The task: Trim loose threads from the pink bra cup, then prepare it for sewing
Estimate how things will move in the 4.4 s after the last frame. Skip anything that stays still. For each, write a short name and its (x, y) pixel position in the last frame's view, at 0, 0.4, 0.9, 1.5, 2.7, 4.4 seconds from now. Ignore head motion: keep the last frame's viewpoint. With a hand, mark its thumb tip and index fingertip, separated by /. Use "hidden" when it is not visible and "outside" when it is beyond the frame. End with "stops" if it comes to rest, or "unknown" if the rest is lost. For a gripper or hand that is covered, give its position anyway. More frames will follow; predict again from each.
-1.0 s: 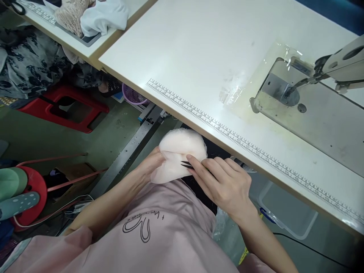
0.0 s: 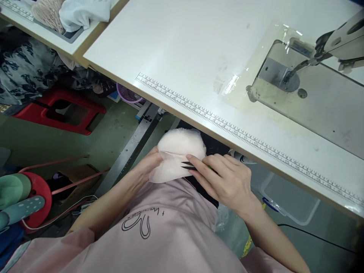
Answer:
green and black thread snips: (195, 167) (193, 168) (195, 180) (196, 168) (193, 169) (211, 165)
left hand: (178, 157)/(181, 148) (181, 157)/(182, 149) (179, 157)/(180, 147) (180, 154)/(184, 146) (183, 156)/(185, 149) (170, 142)/(175, 149)
right hand: (194, 168)/(191, 157) (191, 169)/(189, 158) (195, 182)/(191, 167) (197, 166)/(197, 165) (193, 167)/(193, 167) (204, 165)/(206, 158)

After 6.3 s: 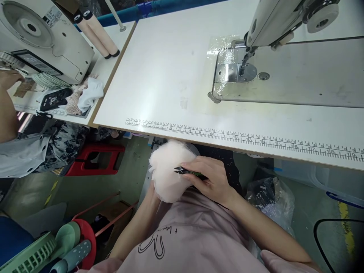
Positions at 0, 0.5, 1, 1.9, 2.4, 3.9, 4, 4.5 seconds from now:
pale pink fabric bra cup: hidden (172, 170) (176, 169) (178, 176) stops
green and black thread snips: (190, 172) (203, 160) (190, 177) (191, 157) (196, 176) (192, 178) stops
right hand: (184, 174)/(182, 167) (196, 161)/(194, 153) (186, 178)/(183, 171) (178, 159)/(187, 167) (194, 178)/(191, 171) (192, 175)/(192, 177) (191, 175)/(191, 178) (189, 177)/(190, 179)

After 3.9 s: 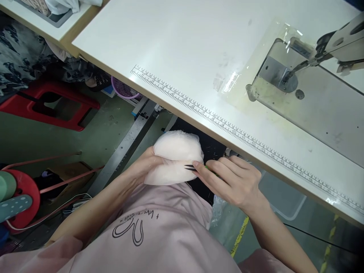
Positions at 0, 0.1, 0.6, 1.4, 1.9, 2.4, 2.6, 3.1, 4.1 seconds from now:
pale pink fabric bra cup: (175, 158) (175, 158) (175, 158) (176, 159) (177, 157) (178, 154) (177, 153) (175, 147) (173, 151)
green and black thread snips: (198, 168) (197, 168) (196, 169) (198, 170) (207, 183) (200, 192) (205, 196) (189, 164) (199, 162)
left hand: (172, 165)/(175, 146) (173, 164)/(177, 147) (175, 163)/(178, 146) (175, 163)/(176, 145) (176, 163)/(178, 145) (174, 157)/(174, 145) (173, 154)/(172, 142) (180, 153)/(175, 143) (171, 152)/(171, 145)
right hand: (198, 165)/(200, 168) (197, 165)/(199, 168) (195, 167)/(197, 170) (197, 168)/(199, 169) (200, 177)/(196, 169) (203, 178)/(191, 180) (203, 183)/(197, 188) (189, 158)/(182, 156) (199, 158)/(189, 154)

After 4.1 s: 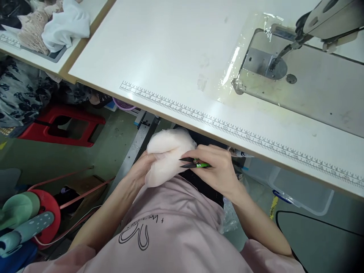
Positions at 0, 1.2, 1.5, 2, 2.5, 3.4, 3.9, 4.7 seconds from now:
pale pink fabric bra cup: (169, 155) (172, 163) (172, 163) (172, 163) (174, 164) (164, 156) (167, 157) (176, 159)
green and black thread snips: (195, 163) (192, 144) (201, 155) (200, 162) (199, 162) (206, 172) (212, 163) (216, 155)
left hand: (168, 156)/(169, 150) (170, 165)/(169, 150) (168, 164)/(167, 151) (171, 168)/(171, 155) (171, 170)/(171, 152) (150, 150)/(154, 147) (161, 158)/(162, 152) unknown
right hand: (194, 159)/(183, 156) (182, 144)/(182, 144) (195, 154)/(194, 152) (192, 161)/(193, 162) (192, 161)/(191, 163) (199, 171)/(197, 166) (203, 164)/(200, 153) (202, 152)/(202, 154)

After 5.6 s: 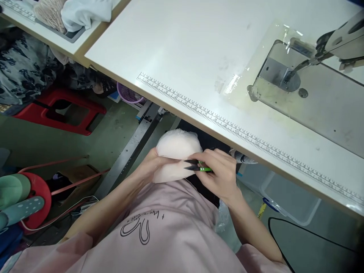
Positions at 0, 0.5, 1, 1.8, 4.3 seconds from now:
pale pink fabric bra cup: (177, 155) (177, 159) (177, 158) (178, 158) (132, 139)
green and black thread snips: (198, 166) (212, 162) (203, 165) (205, 165) (286, 131)
left hand: (181, 160)/(179, 150) (179, 161)/(176, 147) (180, 161)/(176, 146) (181, 162)/(177, 147) (106, 129)/(112, 119)
right hand: (200, 161)/(189, 160) (205, 163)/(206, 157) (197, 165)/(202, 163) (200, 163)/(203, 162) (261, 127)/(257, 118)

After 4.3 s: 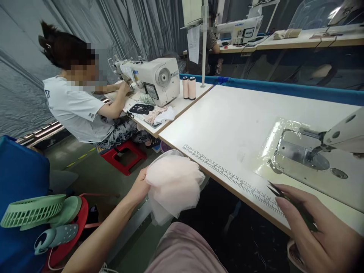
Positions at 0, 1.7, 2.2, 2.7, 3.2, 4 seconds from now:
pale pink fabric bra cup: (174, 184) (169, 189) (165, 180) (170, 186) (178, 190) (173, 180)
green and black thread snips: (293, 203) hidden (181, 201) (182, 177) (193, 174) (176, 200)
left hand: (162, 174)/(165, 168) (170, 186)/(180, 176) (158, 176)/(163, 169) (167, 181)/(171, 175) (173, 188)/(180, 183) (170, 178)/(172, 173)

